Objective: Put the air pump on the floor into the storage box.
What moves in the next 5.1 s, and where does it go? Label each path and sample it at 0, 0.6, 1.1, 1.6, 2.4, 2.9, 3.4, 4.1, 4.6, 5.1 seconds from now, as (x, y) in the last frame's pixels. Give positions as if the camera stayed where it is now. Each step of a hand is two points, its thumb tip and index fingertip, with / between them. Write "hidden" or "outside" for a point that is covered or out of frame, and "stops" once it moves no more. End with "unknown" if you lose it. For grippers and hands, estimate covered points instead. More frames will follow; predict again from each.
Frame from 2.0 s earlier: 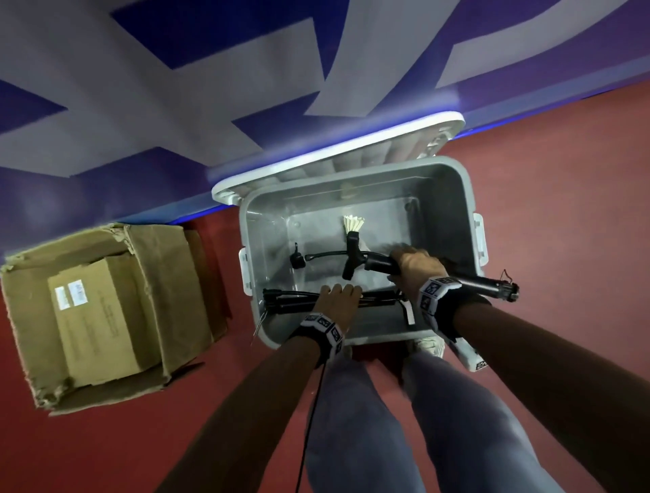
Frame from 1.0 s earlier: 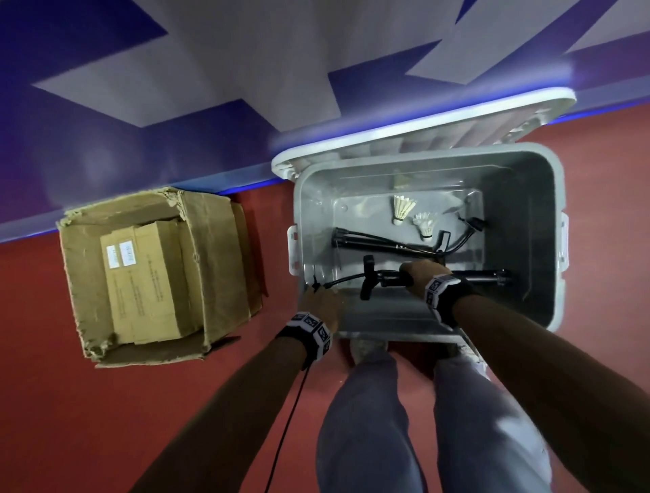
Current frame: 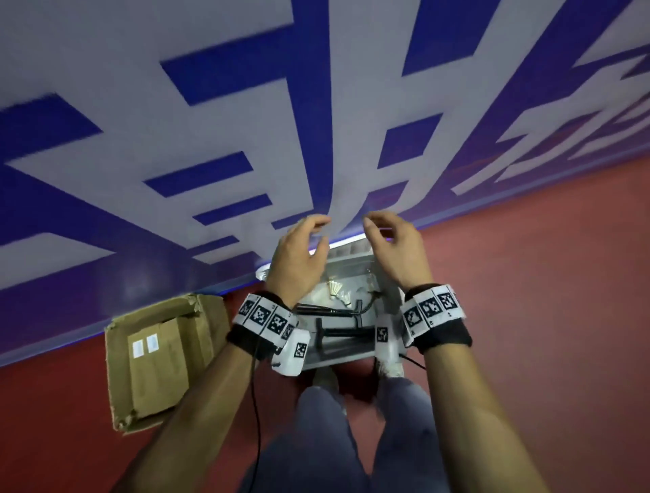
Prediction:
left hand: (327, 237)/(329, 220) (152, 84)/outside outside unknown
right hand: (366, 221)/(363, 220) (443, 26)/(411, 26) (166, 322)/(151, 290) unknown

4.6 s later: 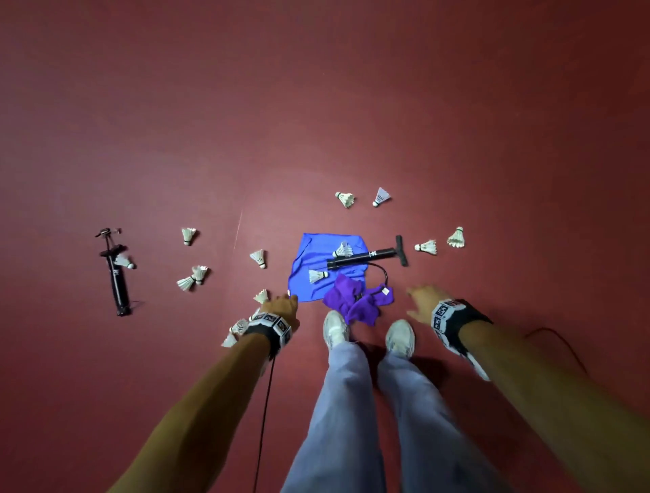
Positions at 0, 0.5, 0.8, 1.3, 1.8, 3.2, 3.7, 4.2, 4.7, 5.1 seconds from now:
black air pump with wire foot loop: (366, 257) (366, 257) (363, 258) (369, 254) (394, 272) (416, 269) (446, 215) outside outside hidden
white feather shuttlecock: (317, 275) (317, 275) (317, 270) (318, 282) (338, 293) hidden (348, 222) outside hidden hidden
left hand: (296, 319)/(293, 302) (312, 304)/(312, 292) (310, 291)/(312, 278) (310, 288)/(313, 281) (327, 295)/(333, 286) (350, 295)/(352, 282) (349, 246)/(353, 212) (54, 225)/outside unknown
right hand: (405, 310)/(405, 294) (385, 283)/(386, 266) (377, 270)/(369, 251) (375, 266)/(375, 263) (399, 282)/(397, 276) (418, 281)/(419, 272) (430, 252)/(437, 245) (203, 89)/(262, 106) outside unknown

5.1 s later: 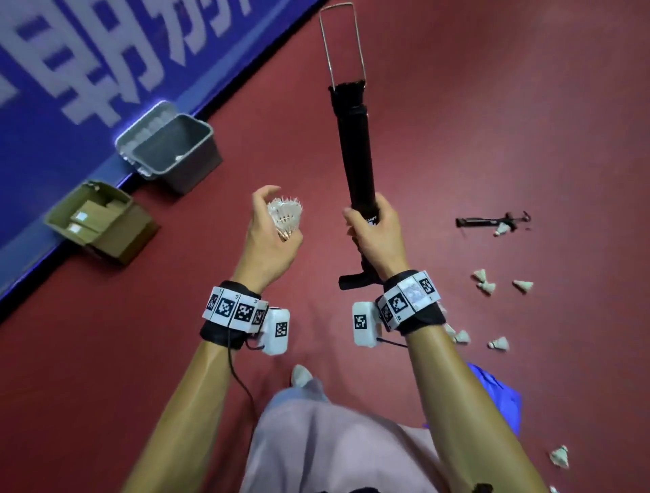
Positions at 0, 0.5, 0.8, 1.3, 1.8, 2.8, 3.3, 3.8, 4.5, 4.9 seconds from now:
black air pump with wire foot loop: (361, 183) (150, 122) (133, 67) (102, 7) outside (134, 68) (166, 130) (181, 155) (181, 143) (181, 143)
white feather shuttlecock: (285, 215) (93, 181) (91, 116) (56, 68) (49, 42) (118, 99) (157, 147) (172, 167) stops
left hand: (300, 231)/(280, 194) (112, 188)/(91, 174) (106, 127)/(78, 108) (66, 65)/(45, 66) (59, 44)/(47, 40) (116, 96)/(112, 96) (154, 145)/(153, 144) (167, 166)/(166, 164) (139, 116)/(135, 115) (63, 6)/(52, 1)
right hand: (347, 211)/(355, 214) (156, 148)/(166, 153) (140, 92)/(149, 97) (104, 27)/(114, 37) (90, 11)/(91, 8) (143, 76)/(142, 76) (172, 131)/(170, 132) (186, 154)/(186, 156) (144, 102)/(147, 105) outside/(67, 0)

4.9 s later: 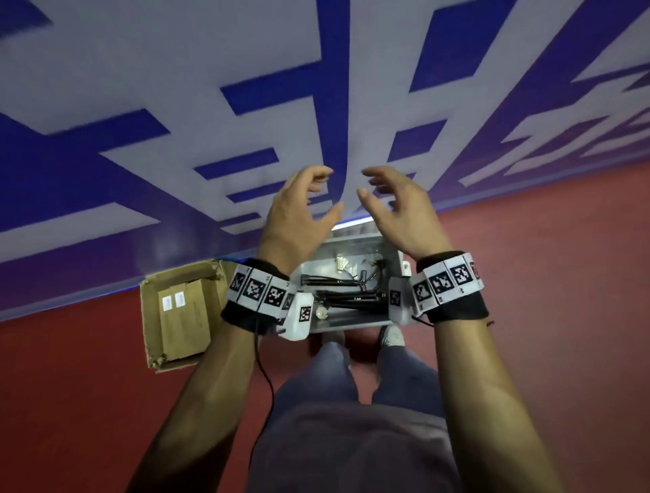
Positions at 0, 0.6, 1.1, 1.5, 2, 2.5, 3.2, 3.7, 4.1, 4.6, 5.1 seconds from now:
left hand: (341, 205)/(329, 174) (231, 190)/(183, 137) outside unknown
right hand: (363, 189)/(366, 172) (320, 119)/(310, 96) outside outside unknown

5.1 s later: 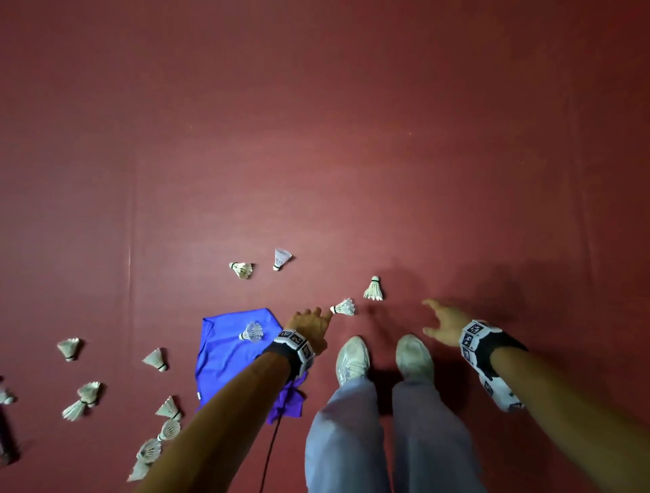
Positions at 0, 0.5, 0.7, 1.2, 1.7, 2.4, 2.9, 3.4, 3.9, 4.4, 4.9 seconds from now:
white feather shuttlecock: (344, 307) (346, 306) (346, 304) (341, 321) (287, 381) hidden hidden hidden hidden hidden hidden
white feather shuttlecock: (374, 290) (374, 290) (377, 289) (434, 303) (531, 298) hidden hidden hidden hidden hidden hidden
left hand: (325, 340)/(326, 308) (348, 314)/(342, 292) (346, 311)/(339, 296) (340, 337)/(330, 314) (329, 459)/(264, 370) unknown
right hand: (422, 330)/(424, 302) (387, 300)/(369, 278) (388, 295)/(372, 286) (429, 322)/(433, 298) (487, 349)/(496, 280) unknown

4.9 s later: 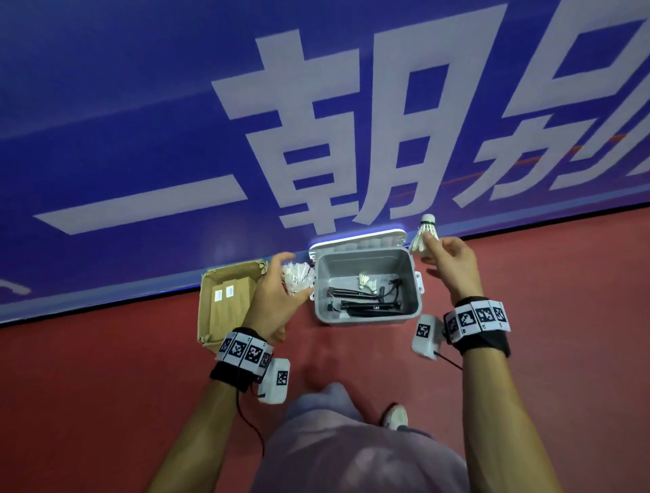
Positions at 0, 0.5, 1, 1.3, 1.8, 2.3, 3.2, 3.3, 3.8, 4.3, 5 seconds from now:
white feather shuttlecock: (298, 276) (334, 200) (334, 274) (328, 303) (337, 262) (354, 187) hidden hidden hidden hidden hidden
white feather shuttlecock: (425, 234) (408, 184) (399, 263) (393, 253) (386, 238) (386, 238) hidden hidden hidden hidden hidden
left hand: (312, 291)/(296, 260) (340, 209)/(334, 192) (342, 266)/(332, 265) (334, 292)/(328, 289) (358, 236)/(344, 221) (376, 125)/(370, 116) (565, 299)/(587, 290) (627, 397)/outside outside unknown
right hand: (426, 233)/(429, 245) (413, 188)/(415, 202) (400, 263)/(405, 275) (397, 253)/(403, 260) (413, 209)/(414, 212) (416, 122)/(418, 124) outside outside unknown

